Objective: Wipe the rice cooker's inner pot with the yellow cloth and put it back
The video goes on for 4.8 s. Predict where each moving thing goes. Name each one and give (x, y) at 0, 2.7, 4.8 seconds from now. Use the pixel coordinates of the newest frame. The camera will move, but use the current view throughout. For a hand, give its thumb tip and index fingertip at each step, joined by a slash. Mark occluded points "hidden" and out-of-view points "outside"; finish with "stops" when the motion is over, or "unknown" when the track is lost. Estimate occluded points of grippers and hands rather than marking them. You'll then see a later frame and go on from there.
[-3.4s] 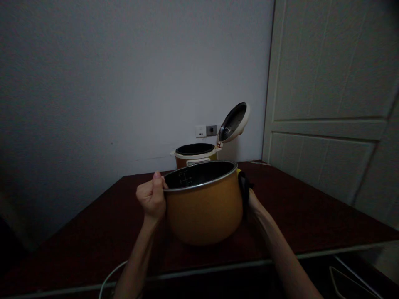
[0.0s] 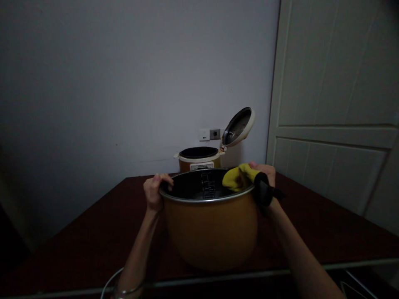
orange inner pot: (210, 218) (211, 208) hidden
left hand: (158, 173)/(171, 187) (167, 182)/(169, 204) unknown

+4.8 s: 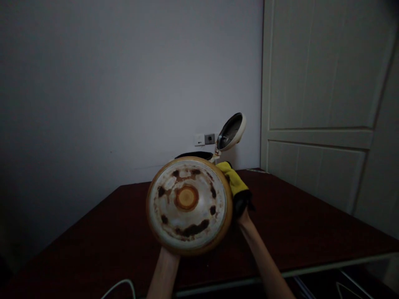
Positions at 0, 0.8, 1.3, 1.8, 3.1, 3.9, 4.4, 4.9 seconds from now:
orange inner pot: hidden (199, 200) (176, 184) (202, 211) (205, 197) (202, 214) (202, 217) (203, 212)
yellow cloth with black trim: hidden hidden (199, 196) (183, 183) (182, 198) (189, 188) (182, 192) (179, 199)

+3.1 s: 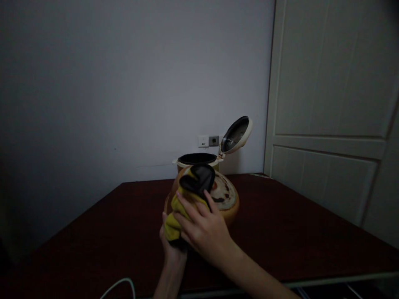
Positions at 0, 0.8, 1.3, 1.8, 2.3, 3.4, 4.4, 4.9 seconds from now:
orange inner pot: (209, 199) (205, 217) (205, 220) (206, 215) (201, 211) (187, 210) (183, 206) (193, 205)
yellow cloth with black trim: (188, 199) (195, 192) (189, 195) (187, 202) (188, 205) (196, 210) (238, 218) (249, 214)
left hand: (170, 216)/(174, 207) (173, 215)/(176, 204) (173, 216)/(177, 205) (173, 215)/(177, 204) (168, 213)/(173, 202) (162, 218)/(167, 207) (150, 216)/(154, 204) (155, 202)/(162, 201)
right hand: (180, 231)/(172, 216) (192, 198)/(187, 180) (186, 200)/(180, 184) (185, 204)/(179, 186) (190, 210)/(185, 190) (192, 214)/(188, 194) (232, 205)/(233, 205) (223, 175)/(219, 197)

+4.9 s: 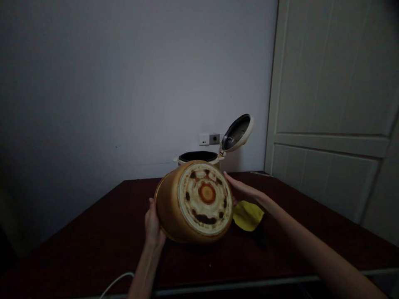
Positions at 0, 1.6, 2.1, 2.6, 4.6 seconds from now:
orange inner pot: (194, 202) (209, 217) (207, 216) (205, 218) (209, 217)
left hand: (156, 198)/(164, 198) (183, 198)/(190, 202) unknown
right hand: (224, 173)/(220, 195) (236, 234)/(231, 201) (231, 235)/(227, 205) (228, 236)/(227, 203) unknown

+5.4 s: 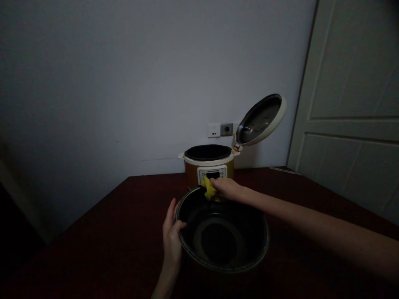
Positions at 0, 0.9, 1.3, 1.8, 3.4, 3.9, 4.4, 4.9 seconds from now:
orange inner pot: (222, 234) (223, 238) (222, 235) (222, 236) (221, 223) (219, 232) stops
yellow cloth with black trim: (210, 189) (186, 202) (224, 186) (208, 180) (182, 253) (256, 282) (296, 214) (260, 288)
left hand: (184, 220)/(175, 199) (184, 219)/(180, 196) (184, 216)/(175, 197) (190, 267)/(179, 216) (202, 262)/(197, 242) (209, 266)/(183, 213) (206, 273)/(181, 216) (174, 204)/(171, 203)
right hand: (216, 195)/(212, 184) (191, 195)/(187, 193) (223, 187)/(224, 185) (219, 184)/(213, 179) (191, 272)/(175, 267) (277, 279)/outside (315, 235)/(289, 217) (275, 211)/(268, 203)

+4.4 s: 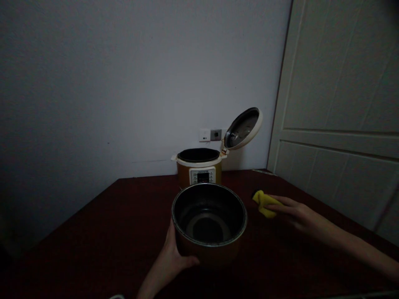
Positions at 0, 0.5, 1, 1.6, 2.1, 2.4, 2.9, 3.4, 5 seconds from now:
orange inner pot: (209, 224) (208, 223) (209, 217) (208, 188) (106, 119) (140, 120) (155, 137) (159, 146) (165, 159)
yellow cloth with black trim: (266, 203) (255, 267) stops
left hand: (196, 257)/(174, 212) (169, 201)/(165, 201) (182, 199)/(184, 203) (170, 163)/(170, 166) (84, 96)/(74, 99) (119, 106)/(113, 105) (137, 128)/(132, 127) (141, 135)/(137, 135) (144, 158)/(142, 160)
right hand: (280, 219)/(263, 208) (252, 202)/(248, 198) unknown

